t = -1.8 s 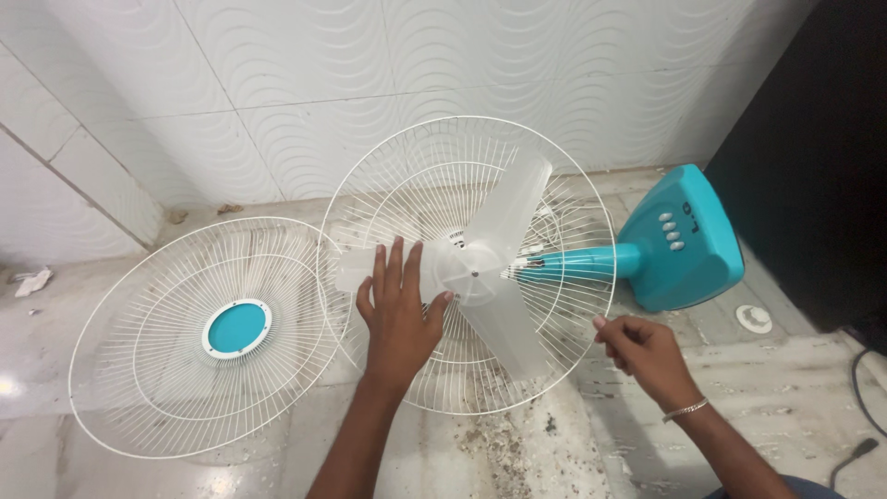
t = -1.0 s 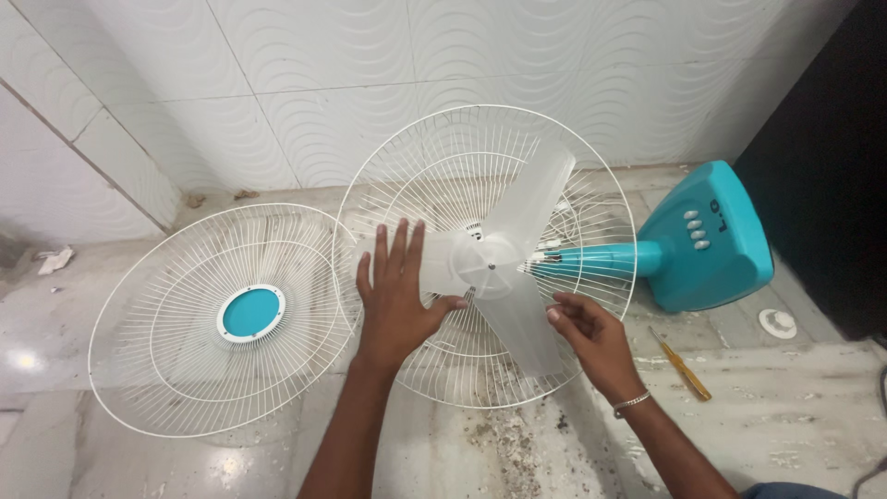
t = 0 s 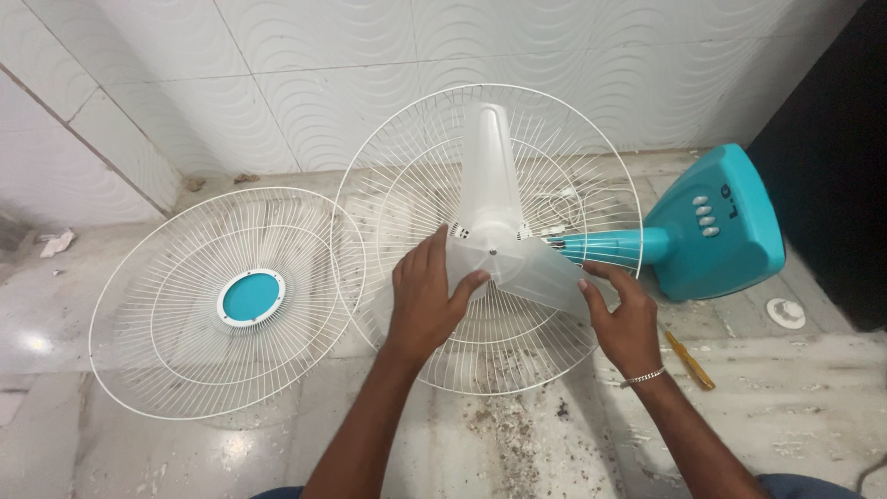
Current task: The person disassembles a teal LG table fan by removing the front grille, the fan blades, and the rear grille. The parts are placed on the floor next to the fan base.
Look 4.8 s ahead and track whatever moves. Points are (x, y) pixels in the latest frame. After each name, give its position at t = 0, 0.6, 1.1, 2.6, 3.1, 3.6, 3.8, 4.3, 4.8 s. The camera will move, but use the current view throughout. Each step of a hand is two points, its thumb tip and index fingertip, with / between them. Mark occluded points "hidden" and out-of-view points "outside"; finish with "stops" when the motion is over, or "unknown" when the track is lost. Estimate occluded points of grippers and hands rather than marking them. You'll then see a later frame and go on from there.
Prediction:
translucent three-blade fan propeller: (493, 252) (498, 250) (494, 247) (495, 251) (493, 250) (492, 251) (494, 249) (494, 252) (533, 227)
left hand: (488, 274)/(442, 224) (498, 255)/(469, 226) (497, 251)/(466, 226) (494, 261)/(457, 220) (492, 258)/(471, 234) (491, 258)/(472, 236) (485, 252)/(465, 229) (432, 239)/(426, 242) (450, 244)/(448, 195)
right hand: (583, 283)/(586, 265) (544, 262)/(548, 231) (551, 259)/(551, 234) (571, 272)/(570, 260) (570, 273)/(569, 259) (569, 274)/(568, 259) (572, 275)/(570, 260) (577, 274)/(570, 267) (624, 253)/(619, 243)

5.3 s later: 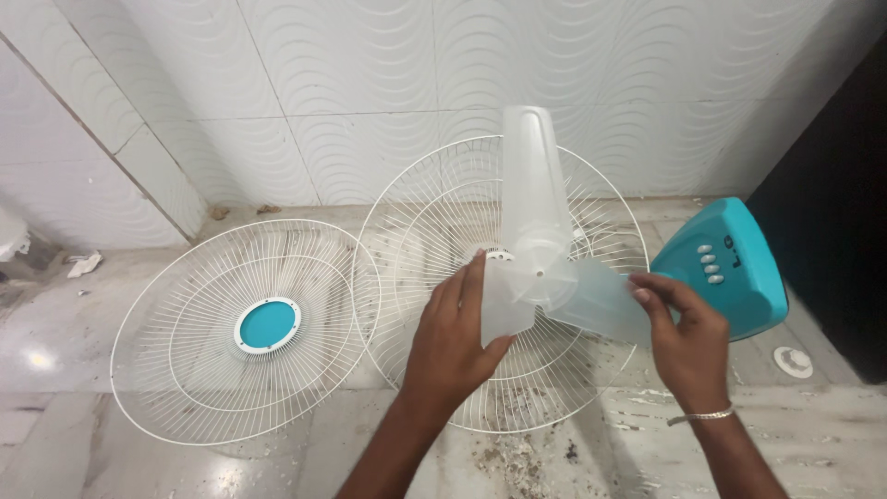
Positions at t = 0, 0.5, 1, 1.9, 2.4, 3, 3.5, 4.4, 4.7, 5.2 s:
translucent three-blade fan propeller: (538, 272) (473, 238) (417, 231) (204, 242) (218, 306) (227, 315) (227, 314) (237, 310) stops
left hand: (513, 339)/(476, 253) (465, 309)/(409, 229) (413, 301)/(360, 230) (250, 291)/(175, 281) (259, 334)/(191, 332) (271, 341)/(197, 339) (268, 339)/(194, 337) (396, 284)/(332, 247) (413, 291)/(352, 249) (430, 285)/(387, 236)
right hand: (640, 295)/(638, 278) (725, 312)/(765, 273) (714, 305)/(756, 257) (699, 306)/(746, 266) (701, 309)/(748, 260) (702, 312)/(749, 264) (702, 310)/(749, 267) (687, 313)/(741, 267) (642, 325)/(669, 279) (591, 344)/(589, 311)

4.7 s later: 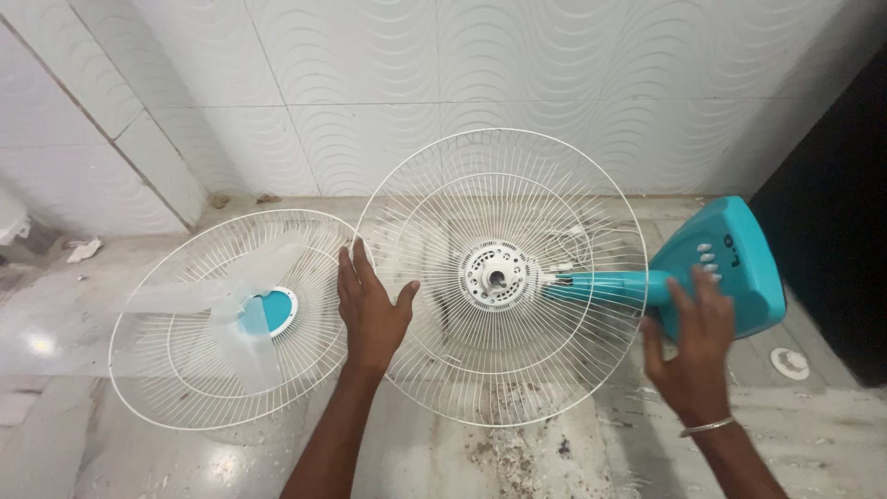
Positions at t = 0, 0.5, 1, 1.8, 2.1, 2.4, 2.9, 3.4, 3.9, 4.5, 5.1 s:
left hand: (415, 285)/(355, 242) (431, 280)/(390, 230) (400, 294)/(357, 269) (469, 289)/(465, 289) (498, 292)/(485, 257) (501, 296)/(492, 261) (499, 303)/(494, 260) (500, 296)/(492, 261) (497, 297)/(489, 261) (505, 292)/(482, 273) (507, 298)/(478, 269)
right hand: (644, 325)/(672, 280) (591, 343)/(591, 310) (608, 335)/(655, 286) (618, 316)/(632, 286) (614, 309)/(630, 275) (601, 329)/(617, 284) (627, 327)/(637, 277) (625, 332)/(627, 285) (628, 314)/(659, 272) (636, 314)/(652, 281) (635, 315)/(651, 280)

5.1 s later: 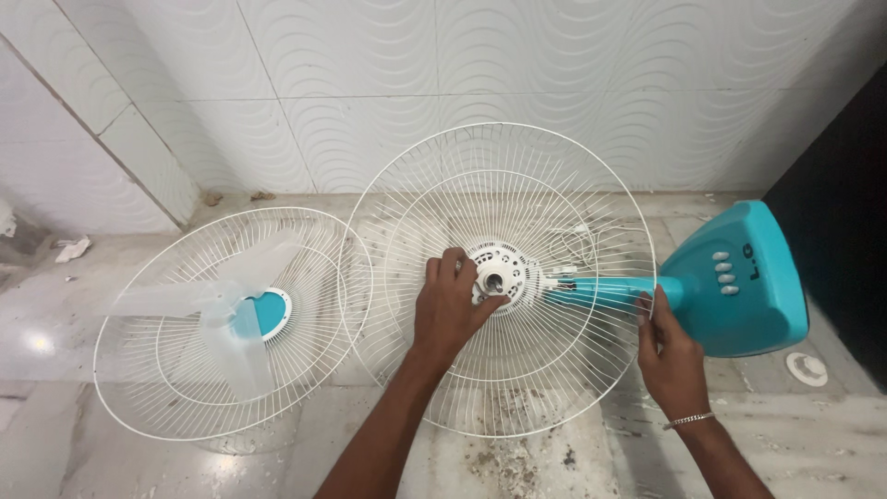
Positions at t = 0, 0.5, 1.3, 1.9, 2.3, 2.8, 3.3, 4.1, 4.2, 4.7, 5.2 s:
left hand: (505, 302)/(475, 272) (509, 300)/(474, 276) (498, 300)/(497, 257) (503, 297)/(494, 262) (511, 295)/(484, 265) (485, 298)/(478, 278) (491, 298)/(489, 265) (511, 307)/(504, 255) (504, 303)/(508, 260) (516, 286)/(488, 272) (496, 306)/(492, 261)

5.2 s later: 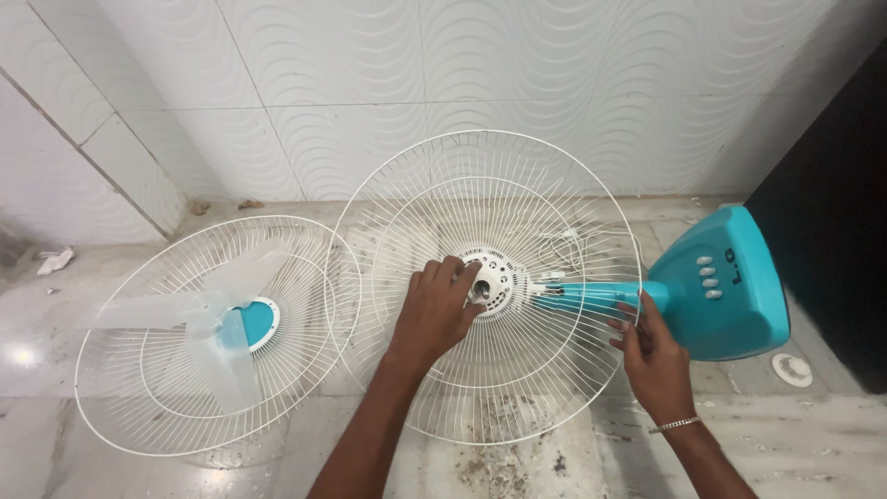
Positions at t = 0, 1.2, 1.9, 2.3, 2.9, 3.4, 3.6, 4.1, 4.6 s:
left hand: (482, 313)/(478, 268) (486, 313)/(481, 265) (499, 292)/(464, 272) (481, 311)/(477, 271) (495, 307)/(469, 282) (481, 339)/(465, 284) (482, 332)/(470, 277) (487, 312)/(488, 267) (496, 303)/(483, 269)
right hand: (625, 326)/(640, 287) (624, 327)/(639, 289) (623, 326)/(640, 286) (695, 288)/(726, 245) (619, 316)/(644, 267) (598, 329)/(626, 272) (591, 337)/(628, 272) (587, 344)/(625, 283) (592, 342)/(621, 287)

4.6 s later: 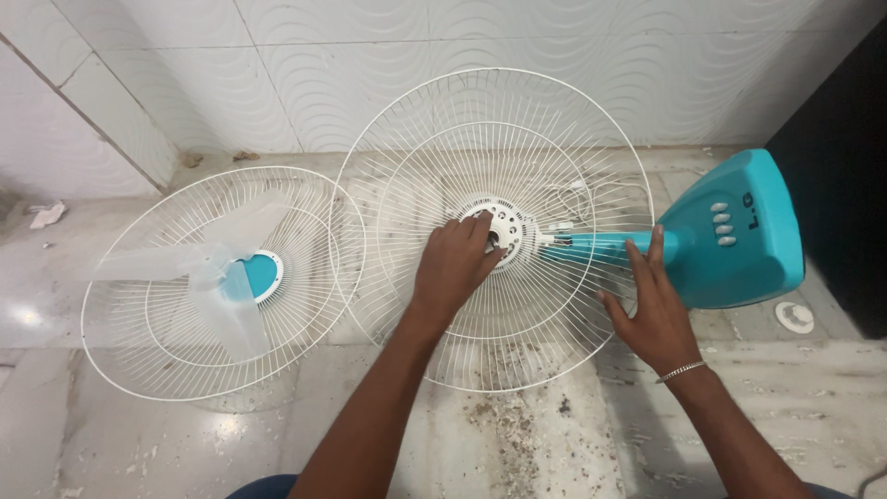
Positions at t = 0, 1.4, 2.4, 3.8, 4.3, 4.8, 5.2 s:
left hand: (503, 254)/(490, 220) (508, 261)/(473, 233) (486, 256)/(485, 208) (490, 259)/(481, 223) (494, 260)/(493, 214) (506, 253)/(473, 229) (494, 266)/(485, 224)

